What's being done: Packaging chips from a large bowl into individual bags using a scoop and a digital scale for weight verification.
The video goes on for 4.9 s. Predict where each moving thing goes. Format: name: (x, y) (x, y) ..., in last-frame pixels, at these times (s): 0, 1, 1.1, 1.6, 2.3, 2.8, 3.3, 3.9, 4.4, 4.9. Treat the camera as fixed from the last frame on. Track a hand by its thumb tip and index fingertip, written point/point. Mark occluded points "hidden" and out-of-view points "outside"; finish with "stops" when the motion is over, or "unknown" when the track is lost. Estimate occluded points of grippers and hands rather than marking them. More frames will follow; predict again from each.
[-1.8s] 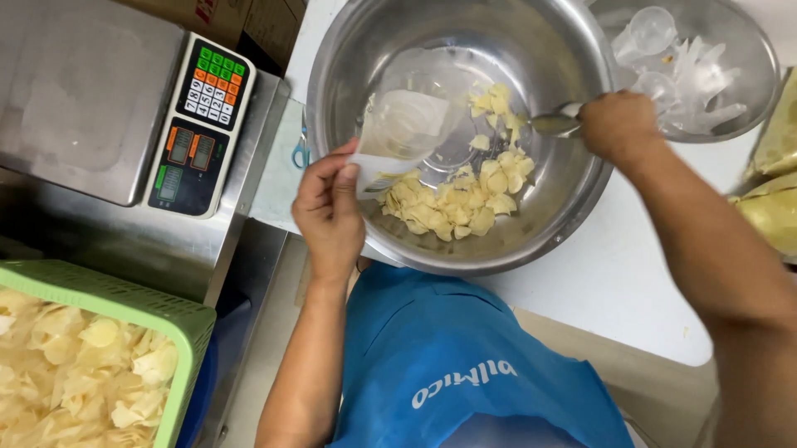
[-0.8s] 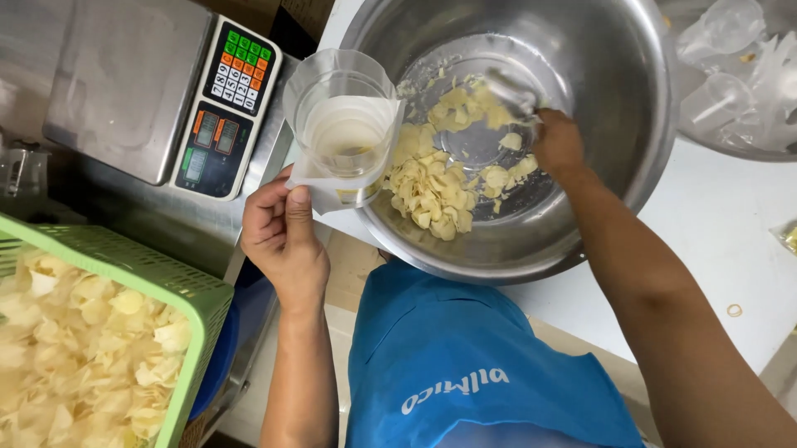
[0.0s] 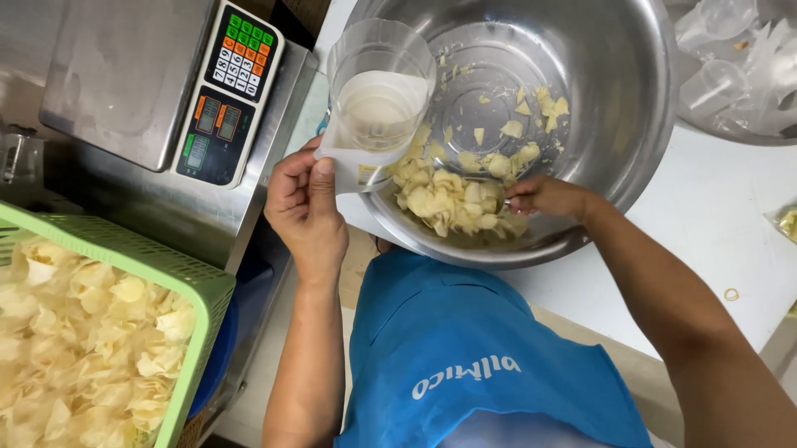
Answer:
metal scoop: (479, 203) (596, 51) (617, 23) (579, 97) (545, 122) (510, 150) (448, 205) (629, 79) (605, 22) (539, 112)
white stand-up chip pouch: (371, 134) (461, 138) (460, 136) (404, 134) (344, 136) (340, 140) (348, 146) (385, 138) (434, 152) (385, 148)
clear plastic funnel tube: (380, 81) (501, 112) (495, 105) (434, 97) (344, 90) (338, 94) (348, 97) (406, 103) (476, 113) (407, 111)
left hand: (320, 158)/(320, 156) (415, 160)/(423, 152) (415, 159)/(423, 150) (358, 161)/(358, 154) (298, 168)/(294, 167) (297, 173)/(294, 173) (299, 174)/(297, 174) (338, 169)/(340, 161) (395, 169)/(402, 160) (338, 175)/(339, 169)

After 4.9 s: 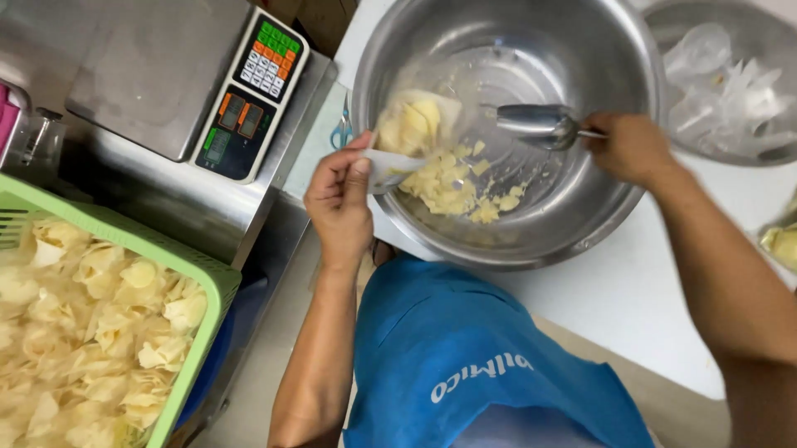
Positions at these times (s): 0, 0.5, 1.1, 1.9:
metal scoop: (538, 126) (452, 207) (591, 108) (405, 56)
white stand-up chip pouch: (405, 139) (363, 145) (397, 138) (406, 165)
clear plastic funnel tube: (427, 106) (373, 98) (418, 96) (429, 131)
left hand: (359, 163)/(361, 156) (327, 161)/(326, 159) (352, 162)/(353, 154) (359, 178)/(363, 172)
right hand: (591, 144)/(584, 133) (484, 217)/(478, 208) (667, 126)/(652, 103) (459, 123)/(459, 104)

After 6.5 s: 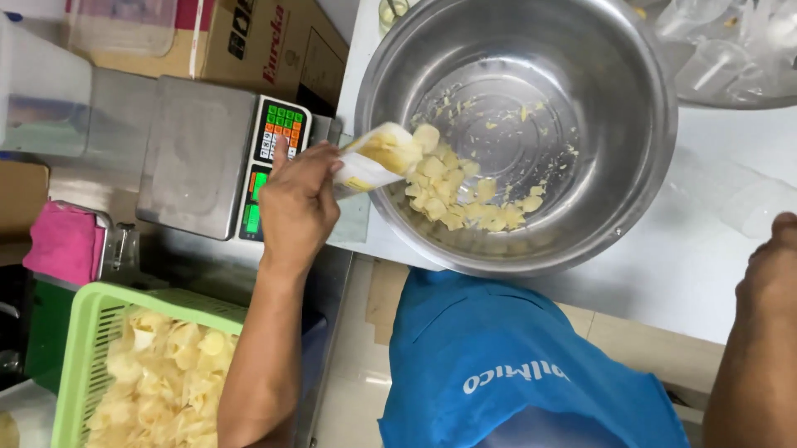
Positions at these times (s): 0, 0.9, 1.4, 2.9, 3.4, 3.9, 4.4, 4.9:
metal scoop: hidden (642, 116) (638, 139) hidden hidden (658, 181) (735, 137) (593, 116)
white stand-up chip pouch: (371, 159) (374, 176) (349, 161) (111, 145) (109, 149) (173, 143) (406, 180) (421, 227)
clear plastic funnel tube: (735, 199) (517, 183) (556, 191) (581, 176) (566, 178) (588, 179) (618, 170) (537, 196)
left hand: (327, 166)/(340, 161) (352, 192)/(383, 173) (298, 166)/(307, 158) (91, 179)/(45, 175) (85, 180)/(38, 176) (119, 165)/(118, 149) (358, 199)/(370, 184) (448, 220)/(455, 214)
right hand: (790, 217)/(769, 247) (577, 174)/(596, 210) (606, 188)/(624, 218) (625, 191)/(620, 219) (602, 195)/(608, 191) (634, 190)/(634, 209) (672, 186)/(685, 211) (609, 173)/(610, 179)

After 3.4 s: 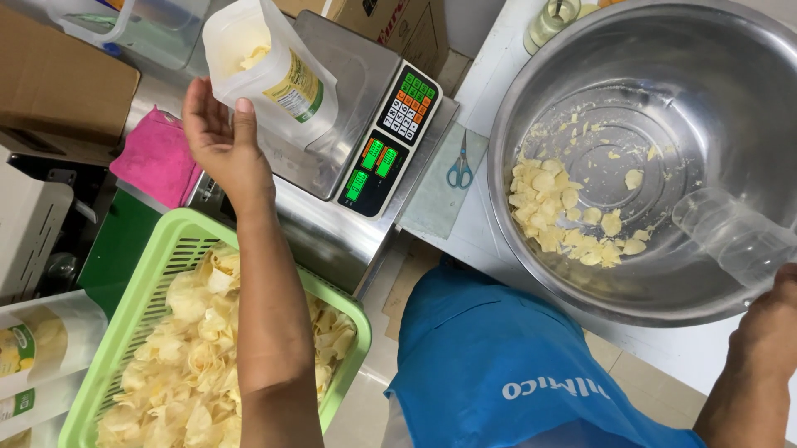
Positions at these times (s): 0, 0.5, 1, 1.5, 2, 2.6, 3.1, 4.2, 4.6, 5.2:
metal scoop: hidden outside outside outside outside outside outside (756, 123) outside outside
white stand-up chip pouch: (274, 75) (372, 89) (602, 194) (594, 247) (604, 251) (591, 244) (594, 247) (487, 188) (304, 120) (271, 104)
clear plastic funnel tube: (735, 234) (738, 239) (789, 239) (709, 245) (735, 262) (775, 265) (755, 249) (613, 175) (710, 249) (710, 275)
left hand: (242, 101)/(197, 83) (326, 97)/(327, 80) (559, 203)/(574, 190) (634, 249)/(639, 244) (618, 254)/(641, 246) (577, 257)/(623, 242) (571, 246)/(605, 238) (438, 218)/(443, 203) (253, 136)/(259, 125) (235, 112)/(185, 90)
right hand: (792, 264)/(777, 259) (794, 264)/(787, 284) outside outside outside outside outside (700, 181)/(705, 194) (769, 267)/(767, 289) (777, 302)/(770, 310)

